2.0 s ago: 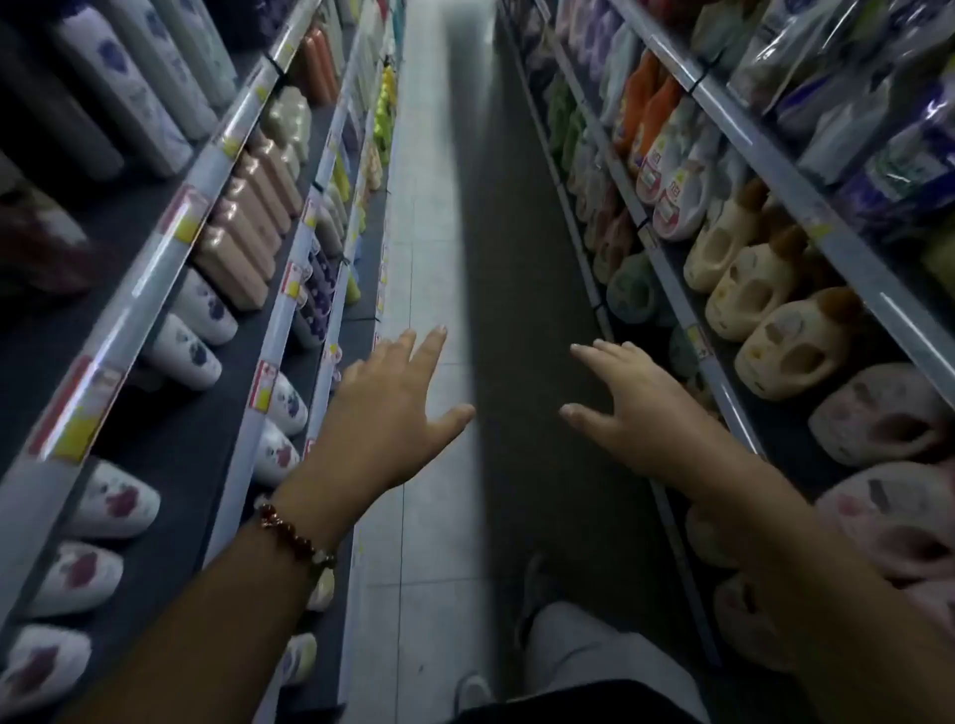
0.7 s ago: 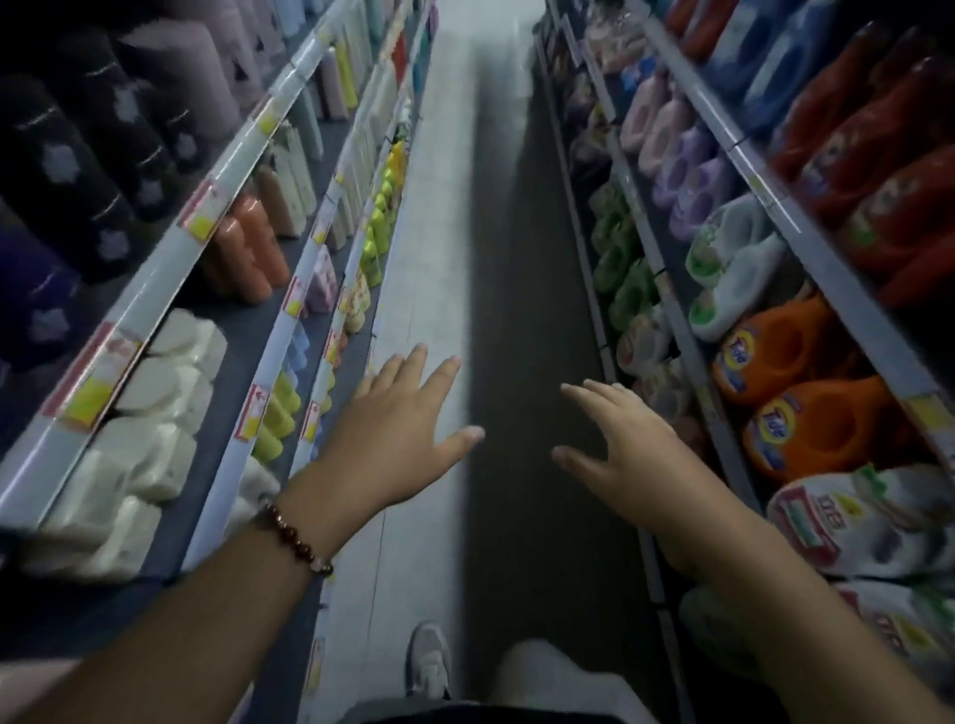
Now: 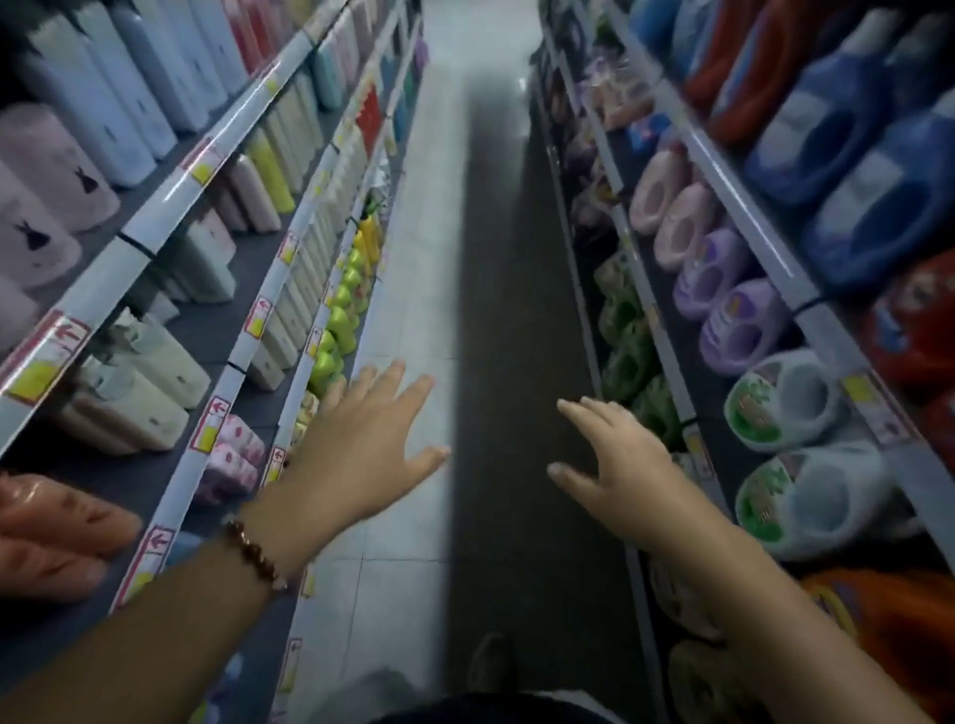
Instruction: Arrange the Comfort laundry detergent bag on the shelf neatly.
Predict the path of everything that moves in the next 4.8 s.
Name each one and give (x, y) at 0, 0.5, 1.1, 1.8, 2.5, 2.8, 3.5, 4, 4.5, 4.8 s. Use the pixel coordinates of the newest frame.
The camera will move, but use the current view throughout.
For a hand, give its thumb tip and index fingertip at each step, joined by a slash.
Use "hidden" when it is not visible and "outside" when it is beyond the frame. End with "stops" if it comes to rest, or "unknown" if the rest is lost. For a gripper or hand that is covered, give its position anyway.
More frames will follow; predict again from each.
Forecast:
left hand: (455, 437)/(432, 366) (461, 166)/(446, 119) outside outside outside outside outside outside outside outside
right hand: (547, 461)/(560, 388) (515, 161)/(532, 128) outside outside outside outside outside outside outside outside

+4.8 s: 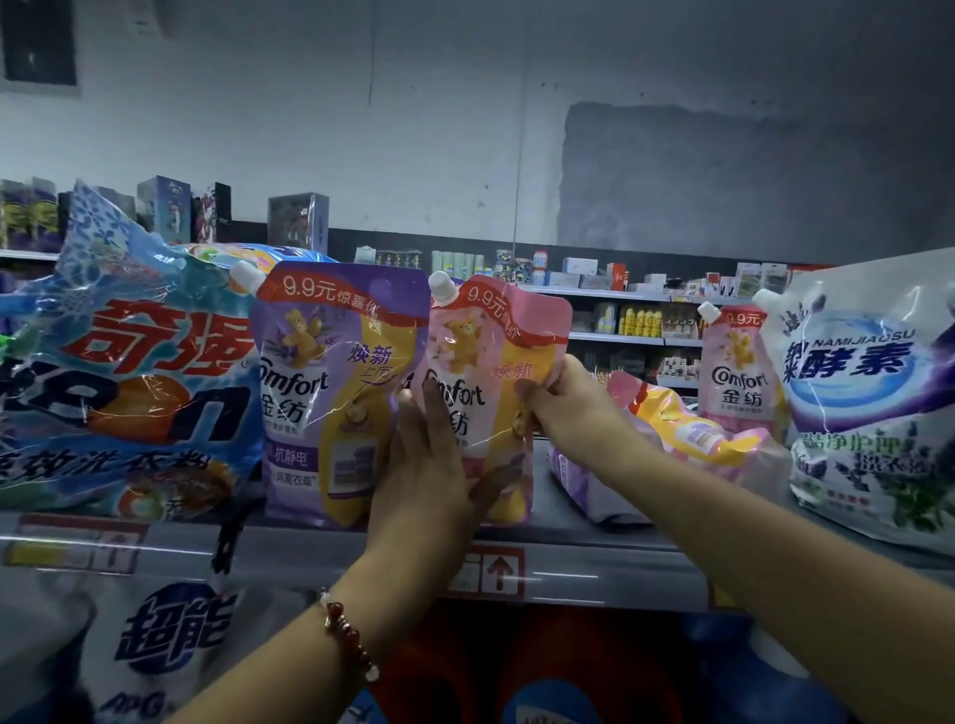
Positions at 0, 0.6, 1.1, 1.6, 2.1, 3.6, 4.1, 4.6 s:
purple Comfort pouch: (594, 487) (594, 487) (643, 460) (622, 463) (617, 455) (611, 405) (616, 400) (604, 404)
left hand: (518, 459)/(428, 371) (640, 494)/(618, 402) (646, 485)/(618, 391) (653, 488)/(620, 394) (656, 480)/(624, 400) (638, 489)/(650, 400) (647, 488)/(668, 393) (730, 485)/(701, 422)
right hand: (520, 375)/(506, 394) (624, 408)/(620, 375) (584, 385)/(618, 420) (568, 392)/(603, 417) (586, 381)/(590, 395) (652, 367)/(638, 371) (671, 350)/(693, 388) (708, 392)/(696, 380)

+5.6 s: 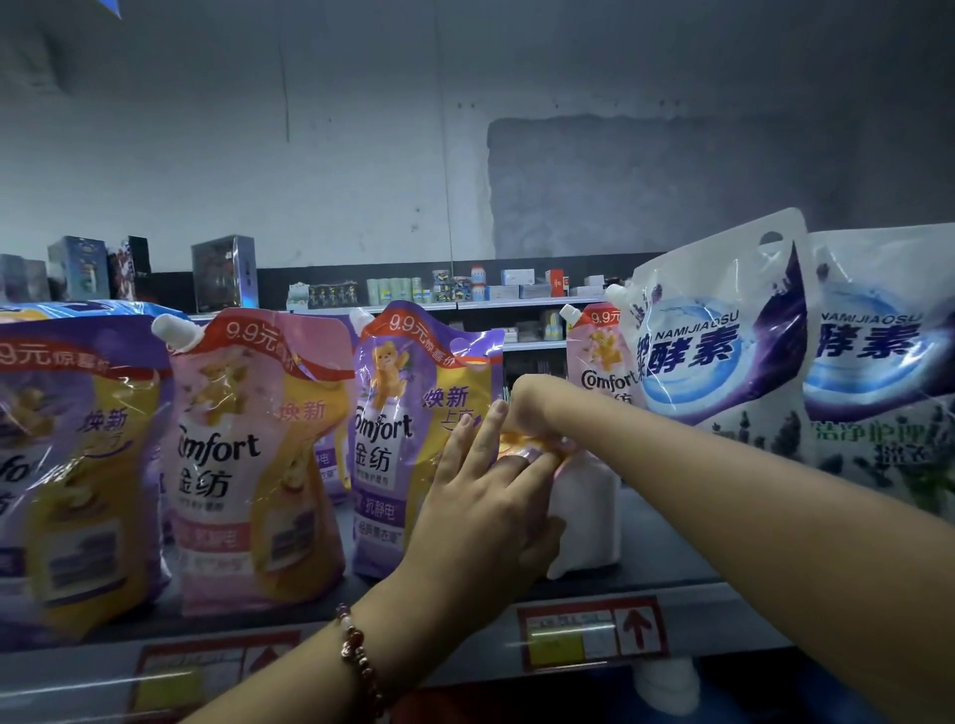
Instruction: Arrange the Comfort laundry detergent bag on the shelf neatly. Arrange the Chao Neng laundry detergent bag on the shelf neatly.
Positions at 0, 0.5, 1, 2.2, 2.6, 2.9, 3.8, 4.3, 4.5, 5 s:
pink Comfort pouch: (570, 485) (567, 471) (575, 423) (578, 416) (575, 415) (581, 424) stops
left hand: (557, 519)/(557, 445) (557, 524)/(558, 451) (604, 536)/(610, 461) (618, 498)/(594, 385) (609, 527)/(586, 420) (628, 529)/(594, 421) outside outside outside outside
right hand: (484, 421)/(529, 443) (511, 402)/(531, 407) (545, 347)/(566, 348) (629, 372)/(623, 375) (635, 435)/(623, 401) (675, 501)/(652, 404) outside outside outside outside

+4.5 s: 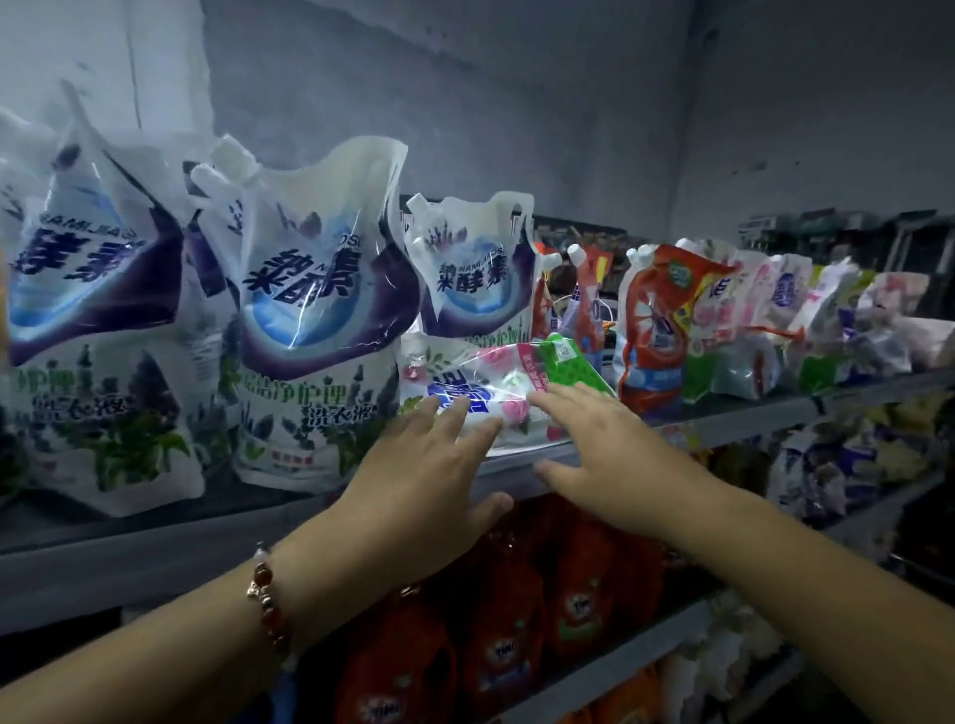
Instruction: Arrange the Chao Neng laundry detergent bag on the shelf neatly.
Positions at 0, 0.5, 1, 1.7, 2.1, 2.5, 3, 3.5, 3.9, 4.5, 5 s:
white and green Chao Neng pouch: (507, 388) (507, 388) (496, 402) (511, 379) (541, 302) (505, 327) (498, 325) (485, 325) stops
left hand: (517, 484)/(507, 393) (519, 461)/(491, 431) (511, 451)/(490, 426) (542, 455)/(489, 425) (632, 366)/(537, 281) (546, 396)/(476, 304) (529, 399)/(485, 313) (608, 424)/(545, 360) (685, 453)/(612, 391) (808, 420)/(777, 361) (809, 357)/(779, 318)
right hand: (527, 456)/(520, 375) (496, 364)/(489, 336) (478, 385)/(493, 377) (515, 331)/(524, 343) (558, 288)/(551, 290) (553, 340)/(537, 353) (553, 395)/(531, 387) (612, 414)/(583, 359) (668, 433)/(642, 371) (812, 420)/(791, 370) (822, 359)/(806, 337)

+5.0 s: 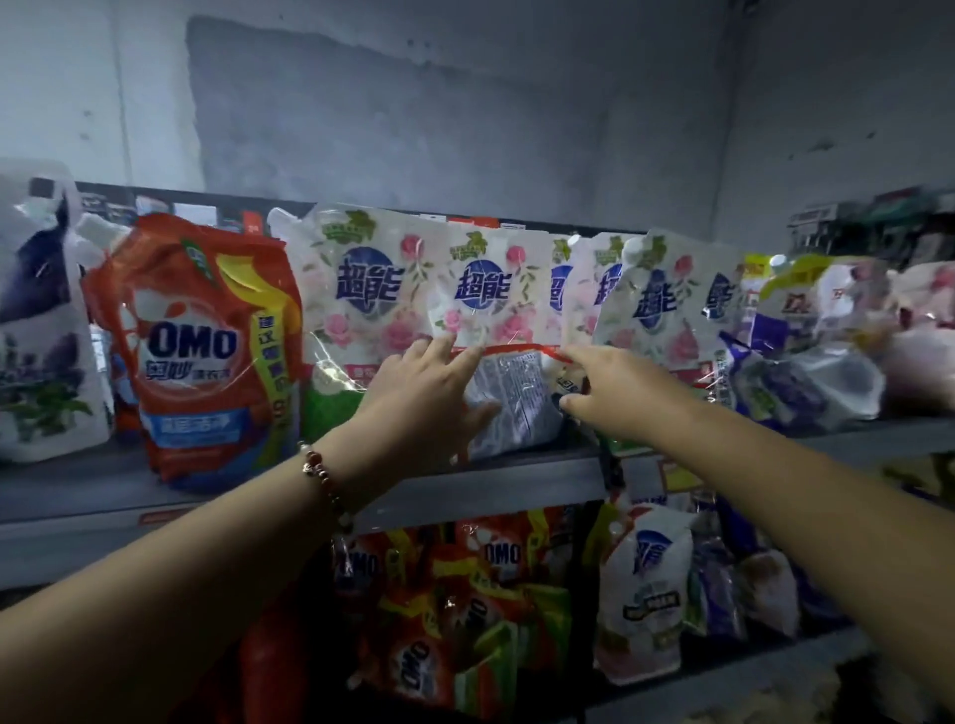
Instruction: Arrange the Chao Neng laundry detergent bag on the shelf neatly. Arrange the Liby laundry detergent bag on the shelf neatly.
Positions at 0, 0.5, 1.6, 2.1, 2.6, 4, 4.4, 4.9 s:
red and white OMO pouch: (515, 396) (502, 393) (486, 355) (490, 342) stops
left hand: (505, 396)/(483, 330) (490, 394)/(446, 325) (493, 423)/(436, 384) (462, 420)/(434, 341) (481, 566)/(457, 465) (852, 483)/(800, 404) (824, 475)/(790, 408) (828, 465)/(782, 415)
right hand: (560, 399)/(558, 361) (561, 325)/(564, 337) (462, 332)/(427, 285) (491, 426)/(467, 345) (510, 562)/(506, 459) (892, 497)/(852, 423) (871, 481)/(833, 415) (867, 415)/(831, 362)

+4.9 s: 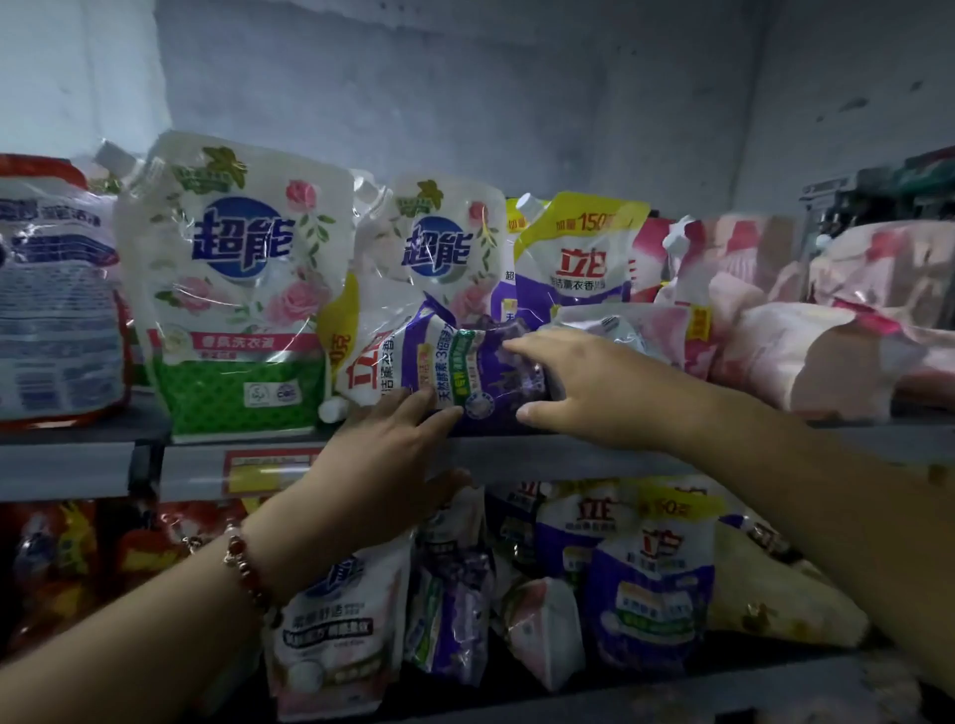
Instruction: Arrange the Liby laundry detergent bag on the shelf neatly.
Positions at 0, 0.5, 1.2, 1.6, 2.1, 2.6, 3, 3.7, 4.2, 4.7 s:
purple and yellow Liby pouch: (445, 366) (445, 366) (441, 370) (451, 359) (461, 312) (440, 308) (443, 311) (439, 308) stops
left hand: (470, 473)/(458, 402) (460, 478)/(443, 423) (467, 480)/(451, 420) (444, 438)/(427, 387) (516, 376)/(422, 312) (436, 397)/(411, 281) (439, 414)/(422, 325) (428, 416)/(420, 322) (455, 401)/(429, 320) (557, 406)/(547, 316)
right hand: (513, 405)/(501, 329) (475, 350)/(478, 318) (435, 334)/(449, 336) (450, 321)/(470, 316) (485, 281)/(507, 283) (466, 307)/(458, 308) (478, 316)/(476, 331) (469, 340)/(486, 333) (460, 378)/(493, 312) (594, 408)/(612, 326)

